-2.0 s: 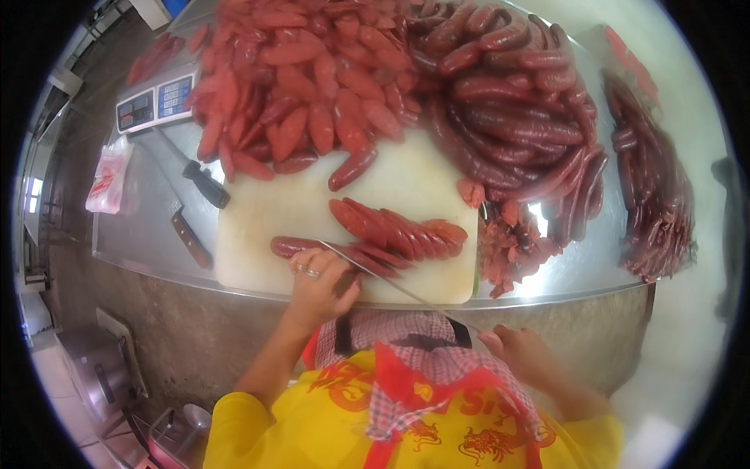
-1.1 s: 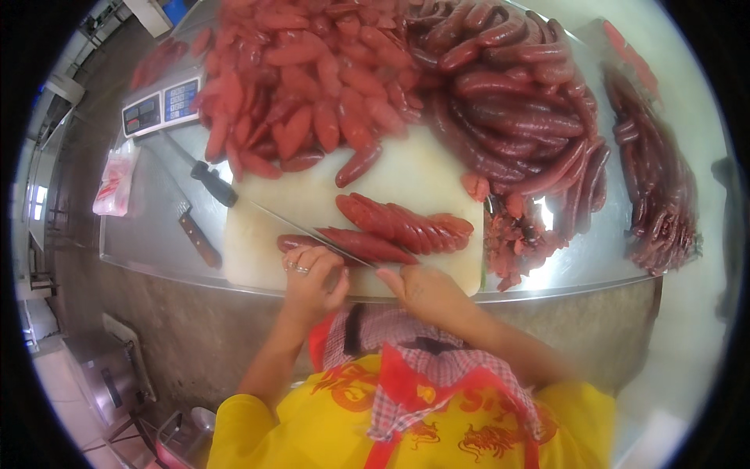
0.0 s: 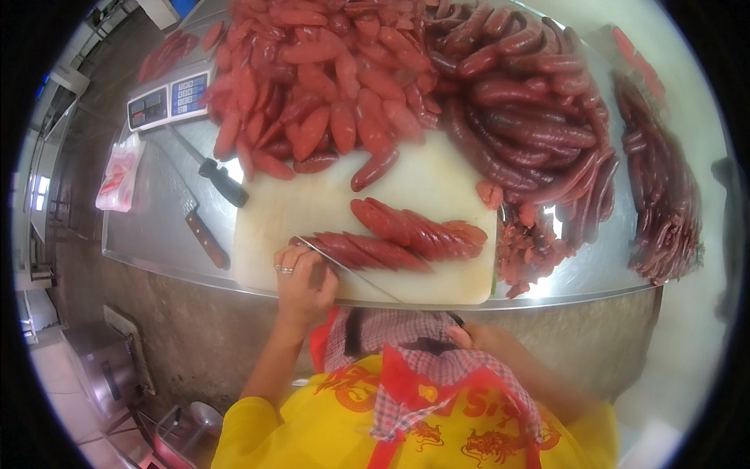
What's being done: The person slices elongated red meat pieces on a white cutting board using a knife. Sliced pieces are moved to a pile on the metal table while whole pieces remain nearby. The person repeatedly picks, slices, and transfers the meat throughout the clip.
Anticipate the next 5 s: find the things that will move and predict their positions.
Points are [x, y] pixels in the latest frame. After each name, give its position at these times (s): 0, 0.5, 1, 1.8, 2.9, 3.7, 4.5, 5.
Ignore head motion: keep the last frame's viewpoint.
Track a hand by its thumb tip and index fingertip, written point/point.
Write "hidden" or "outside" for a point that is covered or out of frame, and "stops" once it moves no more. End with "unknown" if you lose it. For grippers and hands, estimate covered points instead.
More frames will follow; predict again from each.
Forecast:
long slicing knife: [384, 293] [410, 292] [497, 267] [457, 243] [555, 152] [566, 177] [606, 174] [606, 193]
red sausage: [328, 249] [335, 243] [382, 207] [352, 154] hidden hidden hidden hidden
bunch of red sausage slices: [417, 232] [417, 232] [427, 226] [381, 158] hidden hidden hidden hidden
left hand: [327, 268]/[322, 256] [323, 262]/[312, 248] [391, 195]/[355, 171] [394, 169]/[334, 138] [361, 11]/outside [443, 38]/[440, 39] [443, 14]/[439, 12] [433, 18]/[427, 16]
right hand: [444, 330]/[464, 340] [472, 309]/[485, 333] [532, 289]/[527, 328] [476, 228]/[483, 283] [573, 218]/[533, 253] [571, 251]/[526, 277] [594, 238]/[549, 249] [596, 247]/[558, 250]

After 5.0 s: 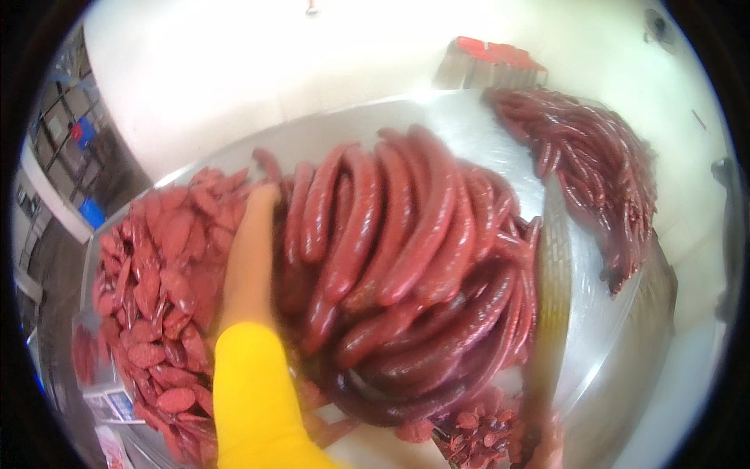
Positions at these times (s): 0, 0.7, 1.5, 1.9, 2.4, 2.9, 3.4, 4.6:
long slicing knife: [551, 322] [587, 347] [419, 458] outside outside [350, 468] outside outside
red sausage: [271, 174] [38, 291] outside outside outside outside outside outside
left hand: [281, 195]/[276, 194] [94, 379]/[51, 329] outside outside outside outside outside outside
right hand: [556, 408]/[515, 426] [587, 429]/[534, 456] [494, 468]/[499, 465] outside/[533, 459] outside outside/[439, 467] outside outside

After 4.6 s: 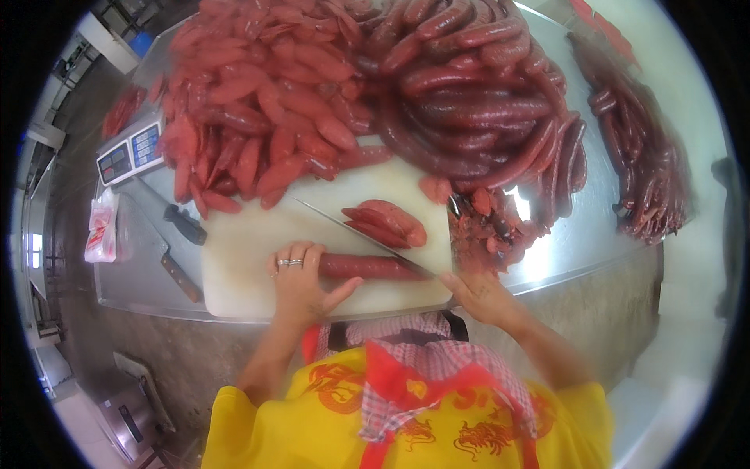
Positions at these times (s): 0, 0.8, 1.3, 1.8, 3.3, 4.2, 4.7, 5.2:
long slicing knife: [384, 249] [344, 247] [356, 260] [376, 274] [313, 261] [360, 299] [371, 284] [455, 273]
red sausage: [349, 266] [332, 266] [324, 264] [312, 262] [296, 266] [291, 268] [293, 258] [364, 227]
left hand: [348, 279]/[324, 253] [372, 284]/[367, 277] [364, 283]/[359, 277] [350, 278]/[341, 268] [313, 284]/[308, 276] [294, 282]/[288, 273] [271, 268]/[262, 260] [371, 225]/[331, 202]
right hand: [446, 276]/[454, 293] [413, 280]/[426, 281] [414, 285]/[429, 291] [440, 307]/[451, 308] [369, 299]/[379, 286] [438, 338]/[456, 343] [434, 293]/[455, 323] [490, 284]/[491, 327]

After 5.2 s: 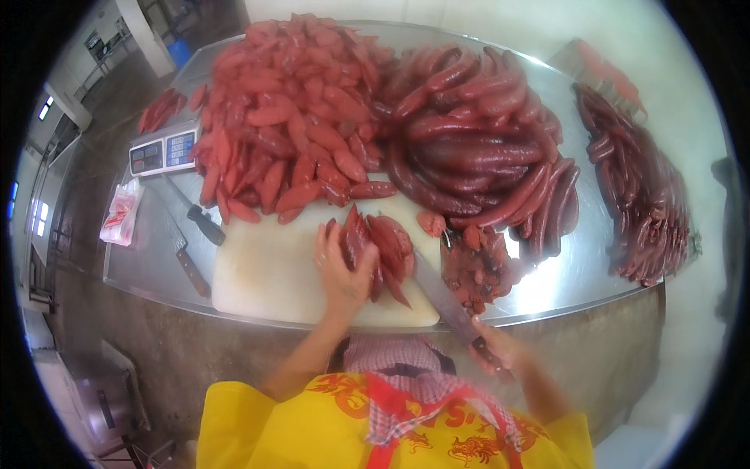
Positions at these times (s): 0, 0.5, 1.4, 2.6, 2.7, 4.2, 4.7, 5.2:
long slicing knife: [445, 303] [355, 159] [467, 210] [552, 228] [549, 227] [407, 278] [413, 312] [419, 325]
red sausage: [366, 250] [296, 110] hidden hidden hidden hidden hidden hidden
oval red sausage slice: hidden [369, 286] [385, 291] hidden hidden hidden hidden hidden
left hand: [372, 249]/[340, 225] [328, 112]/[267, 102] [387, 300]/[402, 274] [395, 78]/[392, 78] [395, 80]/[391, 80] [357, 299]/[354, 276] [362, 312]/[363, 305] [366, 310]/[365, 300]
right hand: [477, 314]/[476, 355] [389, 175]/[401, 234] [482, 267]/[451, 302] [515, 289]/[484, 298] [515, 289]/[485, 298] [464, 318]/[464, 333] [468, 334]/[482, 344] [480, 359]/[494, 368]

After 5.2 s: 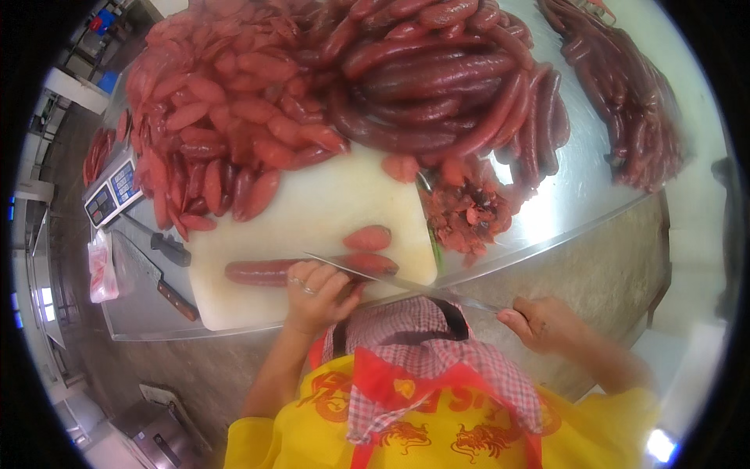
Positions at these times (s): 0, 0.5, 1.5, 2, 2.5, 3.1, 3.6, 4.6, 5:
long slicing knife: [416, 287] [370, 273] [315, 257] [373, 286] [382, 299] [323, 243] [399, 295] [286, 256] [362, 294]
red sausage: [307, 272] [298, 275] [284, 271] [277, 269] [269, 269] [277, 271] [293, 270] [285, 270] [279, 271]
left hand: [354, 285]/[348, 278] [349, 289]/[341, 282] [339, 284]/[330, 278] [325, 285]/[315, 277] [310, 285]/[296, 279] [293, 281]/[262, 261] [328, 285]/[320, 274] [314, 287]/[303, 278] [307, 287]/[294, 277]
right hand: [492, 314]/[509, 317] [448, 300]/[466, 303] [380, 284]/[406, 290] [440, 319]/[461, 323] [453, 335]/[478, 340] [376, 266]/[399, 282] [475, 330]/[501, 336] [350, 280]/[369, 281] [430, 325]/[454, 328]

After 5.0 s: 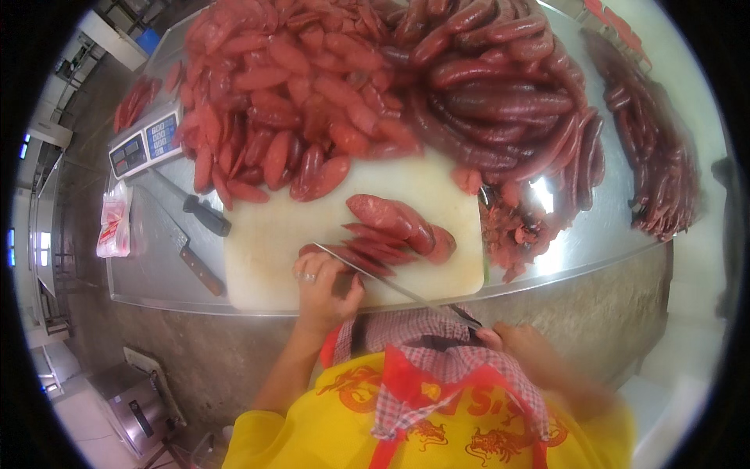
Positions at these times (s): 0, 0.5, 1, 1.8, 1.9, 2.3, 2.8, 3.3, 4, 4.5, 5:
long slicing knife: [408, 293] [391, 288] [345, 258] [408, 282] [443, 290] [460, 268] [397, 135] [463, 68] [528, 121] [567, 139] [444, 227]
red sausage: [330, 258] [324, 258] [324, 257] [329, 252] [334, 245] [386, 219] [335, 87] hidden hidden hidden hidden
red sausage: hidden hidden hidden hidden hidden hidden hidden [382, 10] outside [388, 129] [368, 245]
left hand: [354, 278]/[347, 266] [341, 275]/[333, 262] [332, 272]/[325, 263] [321, 262]/[300, 249] [330, 248]/[307, 231] [396, 217]/[350, 194] [344, 98]/[294, 79] outside outside [367, 155]/[364, 125] [368, 258]/[377, 237]
right hand: [473, 330]/[488, 337] [462, 329]/[475, 335] [401, 304]/[411, 291] [471, 296]/[491, 322] [508, 300]/[518, 337] [496, 282]/[494, 325] [436, 164]/[450, 225] [505, 119]/[491, 171] [556, 191]/[520, 228] [578, 241]/[536, 262] [514, 274]/[509, 290]

